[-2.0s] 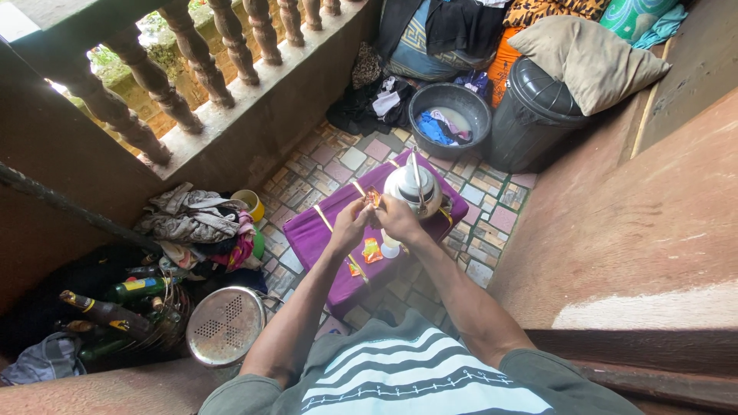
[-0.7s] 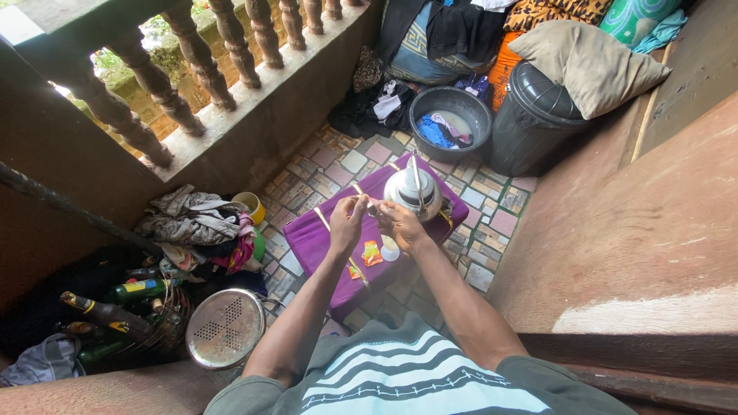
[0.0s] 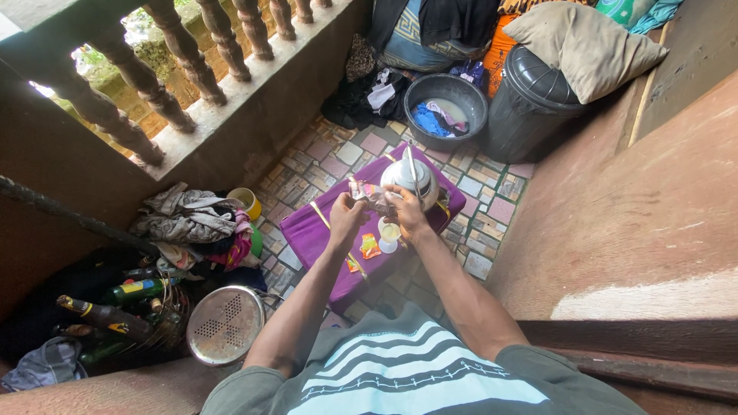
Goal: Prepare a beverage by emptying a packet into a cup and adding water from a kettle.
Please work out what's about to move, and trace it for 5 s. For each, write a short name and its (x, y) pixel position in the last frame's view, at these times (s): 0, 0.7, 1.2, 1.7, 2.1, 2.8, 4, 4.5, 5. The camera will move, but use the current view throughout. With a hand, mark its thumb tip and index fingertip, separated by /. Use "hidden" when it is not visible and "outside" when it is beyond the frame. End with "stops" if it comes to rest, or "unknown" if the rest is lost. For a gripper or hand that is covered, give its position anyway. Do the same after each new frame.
small foil drink packet: (377, 199) (373, 205) (372, 209) (370, 206) (370, 200) (376, 207) (423, 218) (427, 213) (424, 201)
white plastic cup with spoon: (389, 234) (389, 234) (389, 234) (389, 234) (389, 234) (389, 234) (389, 234) (403, 224) (379, 219)
left hand: (364, 202)/(362, 199) (360, 198)/(360, 190) (369, 199)/(364, 175) (365, 201)/(357, 180) (363, 207)/(339, 169) (375, 197)/(350, 162) (398, 234)/(373, 202) (414, 237)/(396, 197) (392, 228)/(358, 191)
right hand: (388, 194)/(384, 188) (384, 201)/(379, 194) (379, 204)/(374, 200) (376, 208)/(370, 201) (381, 201)/(377, 195) (380, 200)/(371, 196) (431, 226)/(433, 221) (433, 220)/(432, 214) (430, 209)/(430, 204)

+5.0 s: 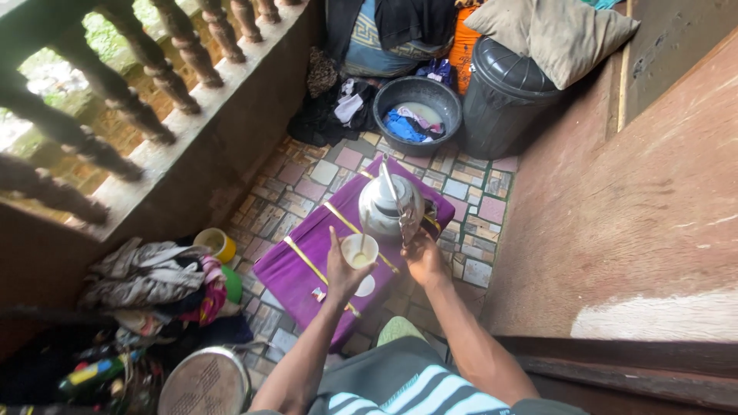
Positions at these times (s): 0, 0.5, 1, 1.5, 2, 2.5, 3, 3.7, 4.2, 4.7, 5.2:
small foil drink packet: (408, 226) (366, 235) (346, 240) (326, 237) (315, 256) (293, 248) (287, 262) stops
white plastic cup with spoon: (360, 251) (304, 251) (295, 262) (323, 265) (325, 259) (315, 250) stops
left hand: (375, 265)/(328, 227) (316, 278)/(243, 247) (304, 290)/(224, 270) (321, 308)/(259, 240) (322, 302)/(260, 230) (324, 285)/(234, 240) (326, 275)/(228, 252) (326, 273)/(245, 246) stops
right hand: (417, 234)/(416, 228) (383, 243)/(376, 236) (368, 246)/(354, 236) (354, 231)/(345, 218) (341, 237)/(328, 228) (317, 237)/(310, 226) (306, 255)/(300, 243) (309, 260)/(306, 250) (309, 266)/(304, 246) stops

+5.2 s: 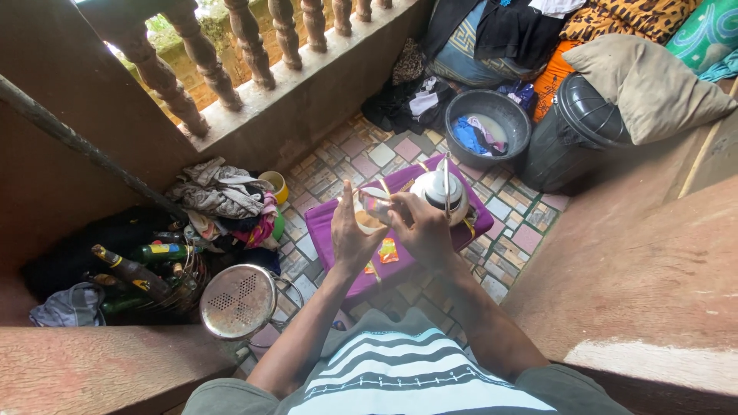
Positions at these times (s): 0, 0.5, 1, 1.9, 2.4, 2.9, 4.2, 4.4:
small foil drink packet: (376, 206) (377, 210) (376, 214) (381, 215) (378, 213) (380, 210) (377, 217) (379, 221)
left hand: (392, 226)/(344, 181) (386, 229)/(356, 192) (385, 230)/(361, 196) (388, 228)/(368, 214) (391, 233)/(338, 191) (392, 237)/(336, 191) stops
right hand: (391, 213)/(395, 196) (390, 215)/(393, 200) (386, 217)/(388, 202) (391, 224)/(395, 192) (396, 215)/(400, 213) stops

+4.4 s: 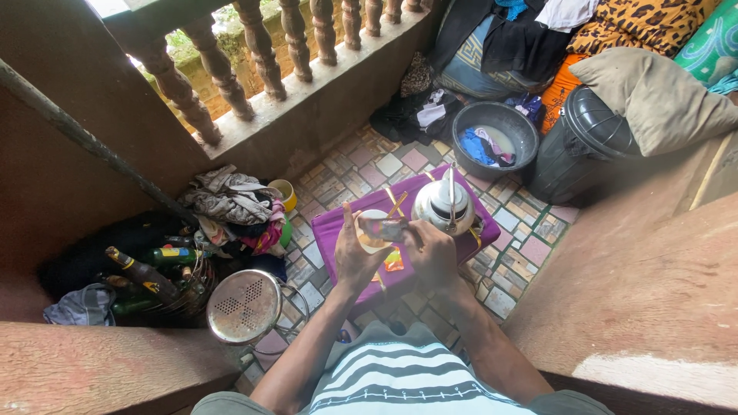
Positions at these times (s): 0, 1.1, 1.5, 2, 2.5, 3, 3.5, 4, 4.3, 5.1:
left hand: (394, 250)/(341, 204) (396, 251)/(351, 204) (392, 251)/(366, 210) (391, 250)/(369, 226) (390, 250)/(368, 230) (390, 250)/(369, 235) (390, 251)/(370, 235) (390, 251)/(370, 235) (389, 250)/(370, 234) (394, 255)/(342, 209)
right hand: (406, 231)/(407, 226) (399, 235)/(407, 236) (398, 235)/(402, 228) (395, 238)/(399, 230) (394, 240)/(398, 233) (392, 240)/(395, 233) (392, 240)/(394, 234) (391, 240)/(392, 234) (390, 241)/(392, 227) (400, 240)/(401, 230)

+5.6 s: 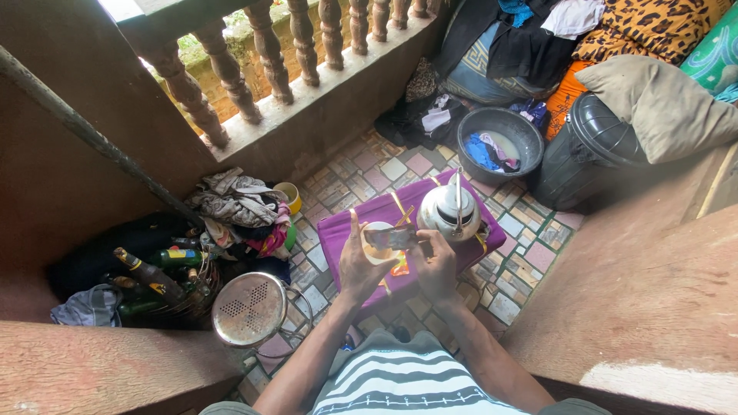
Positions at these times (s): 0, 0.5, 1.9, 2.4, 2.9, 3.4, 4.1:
left hand: (398, 262)/(348, 213) (398, 263)/(348, 212) (399, 263)/(350, 214) (398, 264)/(356, 216) (398, 263)/(356, 217) (395, 259)/(367, 223) (395, 260)/(370, 225)

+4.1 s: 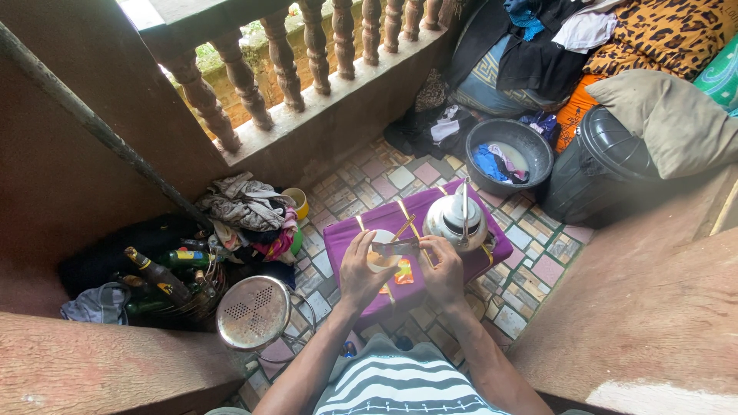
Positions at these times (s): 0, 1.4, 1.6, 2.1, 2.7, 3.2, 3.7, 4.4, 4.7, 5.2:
small foil drink packet: (395, 248) (397, 246) (416, 239) (421, 253) (415, 266) (399, 254) stops
white plastic cup with spoon: (383, 251) (382, 254) (378, 256) (370, 258) (377, 261) (383, 252) (388, 245) (379, 247) (375, 248) (364, 244)
left hand: (398, 267)/(373, 231) (400, 275)/(353, 226) (395, 271)/(349, 229) (386, 271)/(340, 235) (392, 272)/(350, 243) (397, 262)/(356, 237) (405, 255)/(363, 228) (395, 257)/(353, 229) (390, 258)/(348, 231) (377, 254)/(344, 223)
right hand: (413, 249)/(418, 246) (419, 250)/(421, 247) (434, 250)/(431, 245) (427, 264)/(427, 263) (420, 276)/(420, 276) (410, 272)/(412, 268) (471, 236)/(478, 246) (454, 216)/(456, 213) (460, 204)/(460, 213) (460, 213)/(466, 220)

